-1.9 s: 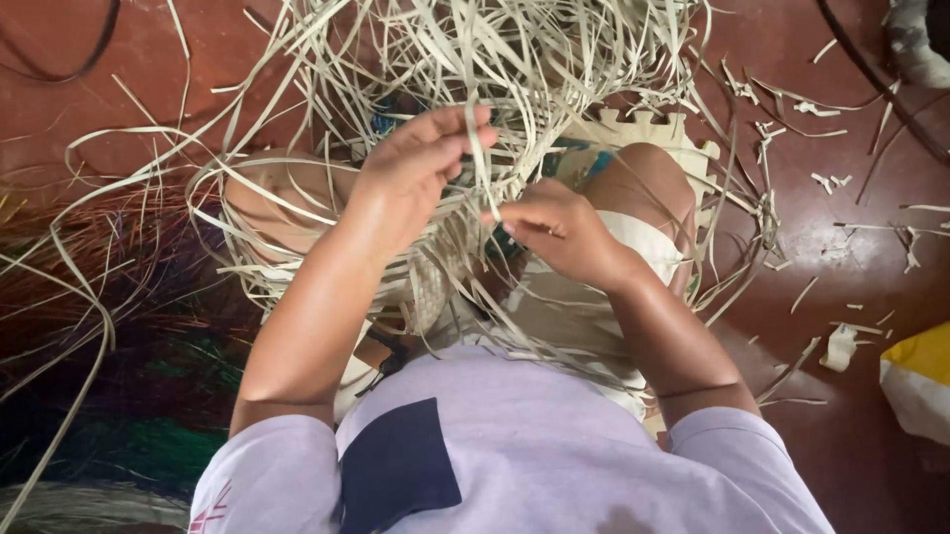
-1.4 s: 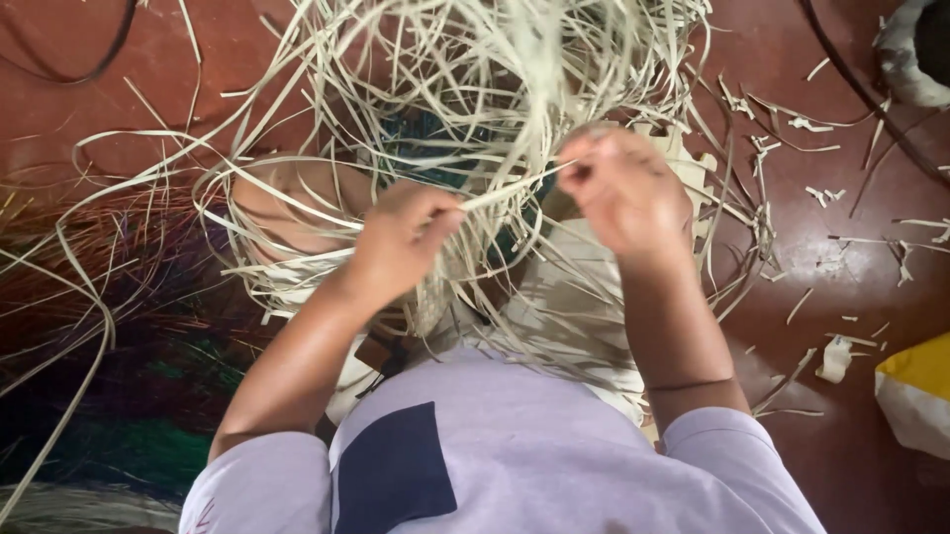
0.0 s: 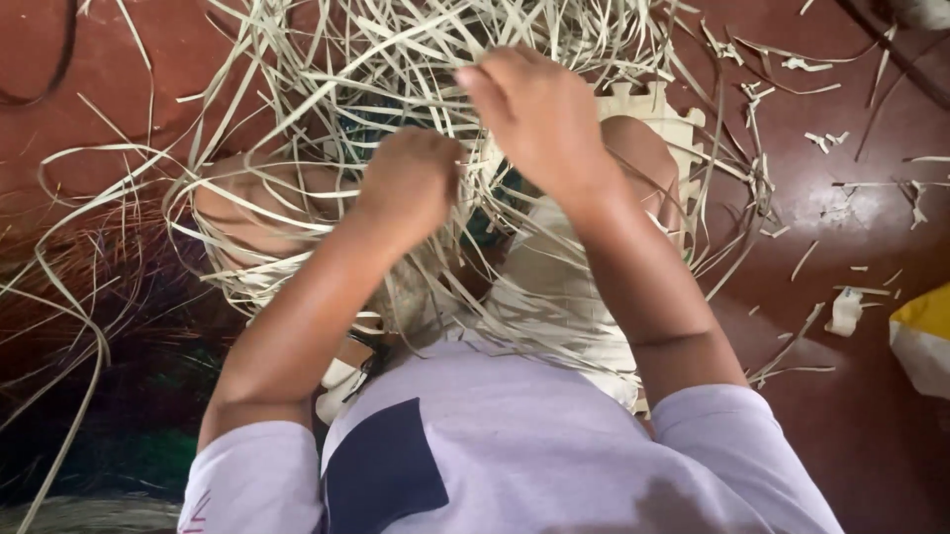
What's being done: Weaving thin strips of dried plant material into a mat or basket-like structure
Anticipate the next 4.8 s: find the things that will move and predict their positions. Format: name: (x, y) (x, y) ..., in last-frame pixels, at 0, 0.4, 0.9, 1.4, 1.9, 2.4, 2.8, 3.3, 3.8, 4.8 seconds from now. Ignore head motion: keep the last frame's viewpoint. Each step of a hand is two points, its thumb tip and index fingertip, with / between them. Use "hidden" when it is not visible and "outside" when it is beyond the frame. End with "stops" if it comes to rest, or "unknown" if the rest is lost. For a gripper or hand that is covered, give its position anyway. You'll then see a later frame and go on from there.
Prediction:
long pale plant strip: (457, 157) (462, 158) (456, 156) (457, 152) (451, 153) (435, 164) (444, 164) (447, 168) (452, 168) (459, 167)
left hand: (454, 172)/(459, 165) (433, 156)/(439, 155) (439, 161)/(432, 159) (452, 156)/(439, 158) (433, 171)/(432, 165) (417, 151)/(415, 162) (431, 158)/(422, 168) (432, 166)/(434, 170) (443, 167)/(429, 178) (441, 165)/(441, 184)
right hand: (471, 82)/(491, 87) (499, 162)/(490, 153) (486, 152)/(471, 144) (472, 152)/(468, 146) (480, 148)/(478, 143) (453, 258)/(440, 226) (459, 260)/(442, 223) (469, 271)/(447, 225) (466, 269)/(445, 226) (464, 271)/(451, 233)

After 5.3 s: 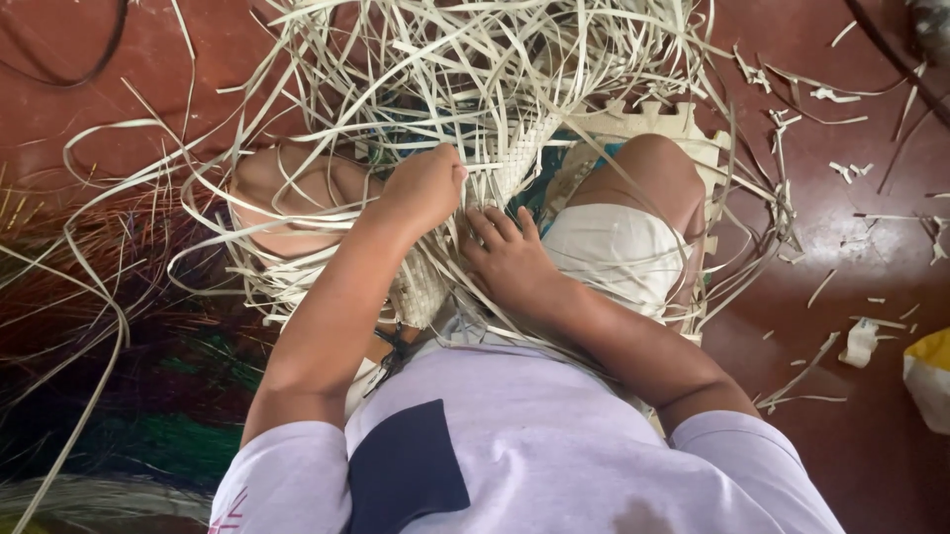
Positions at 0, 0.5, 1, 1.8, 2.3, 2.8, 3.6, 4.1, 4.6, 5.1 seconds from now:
left hand: (459, 163)/(451, 176) (457, 167)/(451, 185) (442, 170)/(434, 172) (451, 177)/(448, 175) (455, 168)/(458, 174) (462, 169)/(464, 175) (464, 169)/(459, 167) (471, 176)/(466, 173) (468, 167)/(470, 164) (476, 166)/(469, 183)
right hand: (475, 273)/(459, 232) (472, 271)/(459, 229) (473, 269)/(459, 229) (460, 163)/(465, 166) (468, 200)/(472, 193) (507, 146)/(508, 143) (483, 152)/(481, 162) (478, 154)/(483, 164) (486, 196)/(487, 190) (514, 167)/(528, 174)

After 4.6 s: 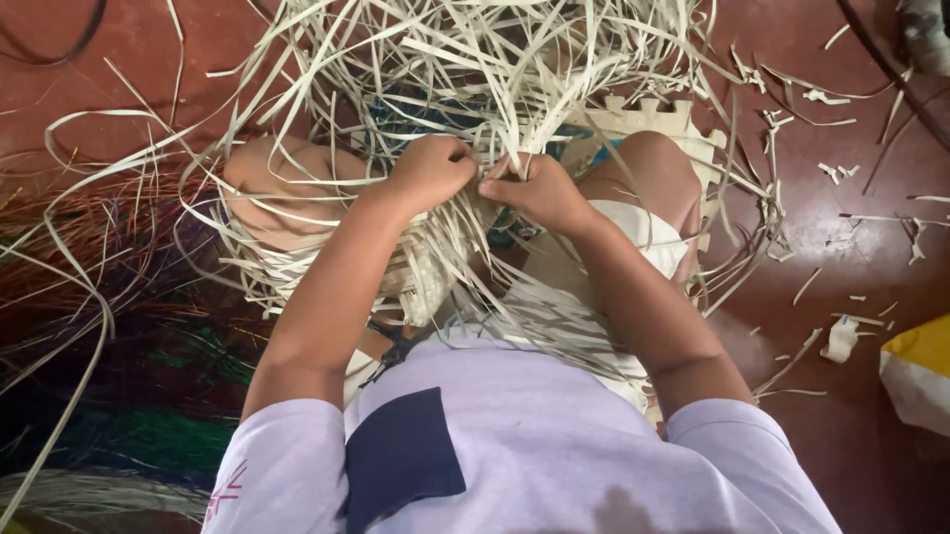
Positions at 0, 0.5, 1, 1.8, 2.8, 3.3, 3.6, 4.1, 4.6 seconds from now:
left hand: (468, 160)/(469, 157) (476, 159)/(468, 175) (478, 156)/(463, 179) (479, 171)/(465, 178) (489, 158)/(461, 177) (487, 165)/(471, 175) (489, 174)/(468, 184) (486, 161)/(473, 175) (490, 164)/(477, 170)
right hand: (486, 189)/(487, 183) (517, 160)/(530, 167) (491, 191)/(503, 197) (530, 93)/(515, 91) (518, 149)/(524, 165) (498, 186)/(505, 193) (504, 143)/(509, 165) (507, 156)/(510, 147) (497, 204)/(504, 196)

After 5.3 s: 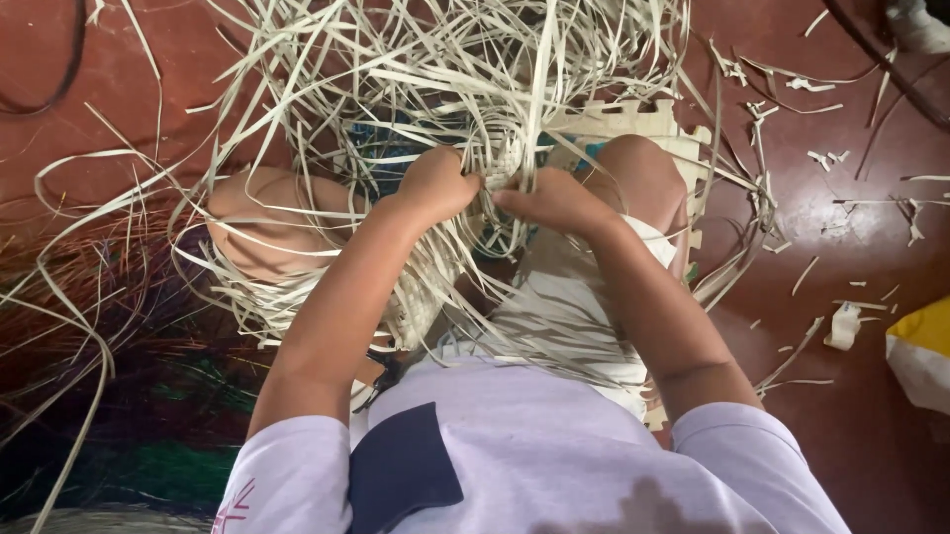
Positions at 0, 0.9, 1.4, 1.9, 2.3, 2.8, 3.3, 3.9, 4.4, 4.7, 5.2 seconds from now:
left hand: (473, 176)/(457, 164) (475, 168)/(460, 189) (477, 178)/(452, 193) (483, 176)/(465, 189) (477, 167)/(460, 189) (483, 182)/(468, 185) (489, 185)/(464, 187) (428, 53)/(430, 47) (529, 129)/(539, 96) (367, 38)/outside (549, 232)/(554, 183)
right hand: (496, 202)/(501, 207) (505, 183)/(505, 180) (487, 161)/(483, 161) (505, 150)/(504, 131) (490, 196)/(502, 188) (612, 128)/(609, 120) (529, 197)/(543, 144) (568, 312)/(580, 281) (530, 215)/(529, 177) (588, 265)/(602, 231) (553, 291)/(555, 256)

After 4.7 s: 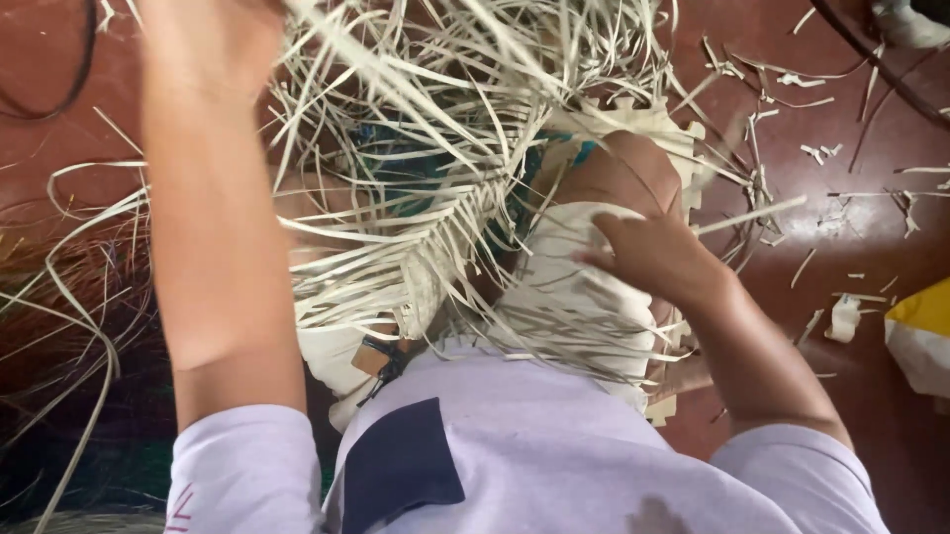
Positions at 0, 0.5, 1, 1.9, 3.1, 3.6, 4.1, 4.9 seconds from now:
long pale plant strip: hidden hidden hidden hidden (459, 155) (315, 279) (393, 232) (430, 135)
left hand: (363, 30)/outside (545, 226)/(549, 177) (511, 219)/(506, 176) (504, 233)/(508, 204) (513, 232)/(510, 213) (507, 222)/(513, 198) (358, 209)/(364, 171) (114, 203)/(135, 183)
right hand: (583, 258)/(597, 225) (549, 285)/(551, 251) (678, 387)/(663, 385) unknown

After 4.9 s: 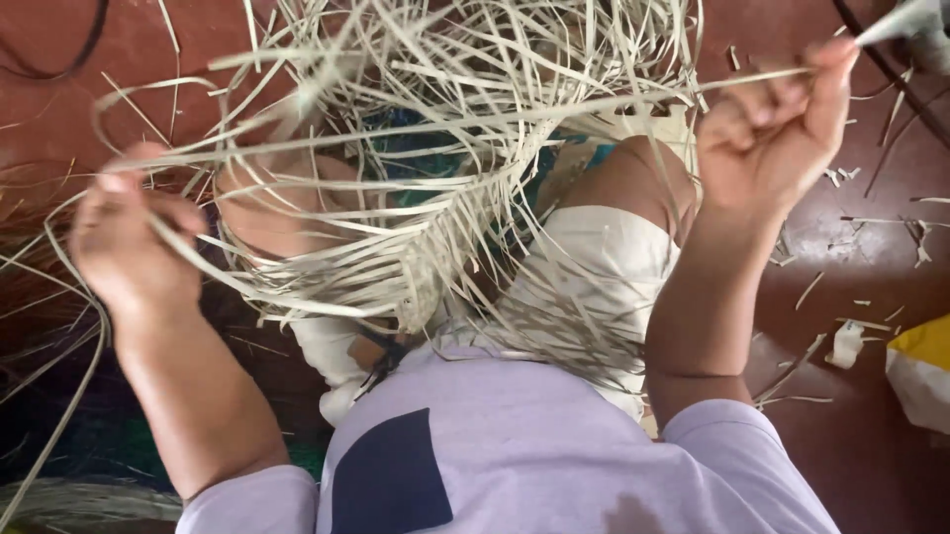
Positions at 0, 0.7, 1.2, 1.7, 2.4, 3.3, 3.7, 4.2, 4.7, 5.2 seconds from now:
long pale plant strip: (445, 126) (483, 159) (475, 158) (481, 159) (472, 158) (474, 170) (471, 175) (474, 171) (471, 172) (459, 171)
left hand: (110, 178)/(133, 158) (469, 166)/(471, 149) (460, 138)/(439, 163) (466, 159)/(460, 166) (455, 161)/(446, 173) (455, 171)/(453, 171) stops
right hand: (839, 60)/(830, 62) (497, 158)/(492, 145) (488, 151)/(485, 147) (496, 152)/(496, 139) (550, 112)/(571, 91) (540, 160)/(548, 144) (486, 158)/(488, 167) (509, 125)/(520, 120) (484, 151)/(485, 157) (466, 160)/(464, 157)

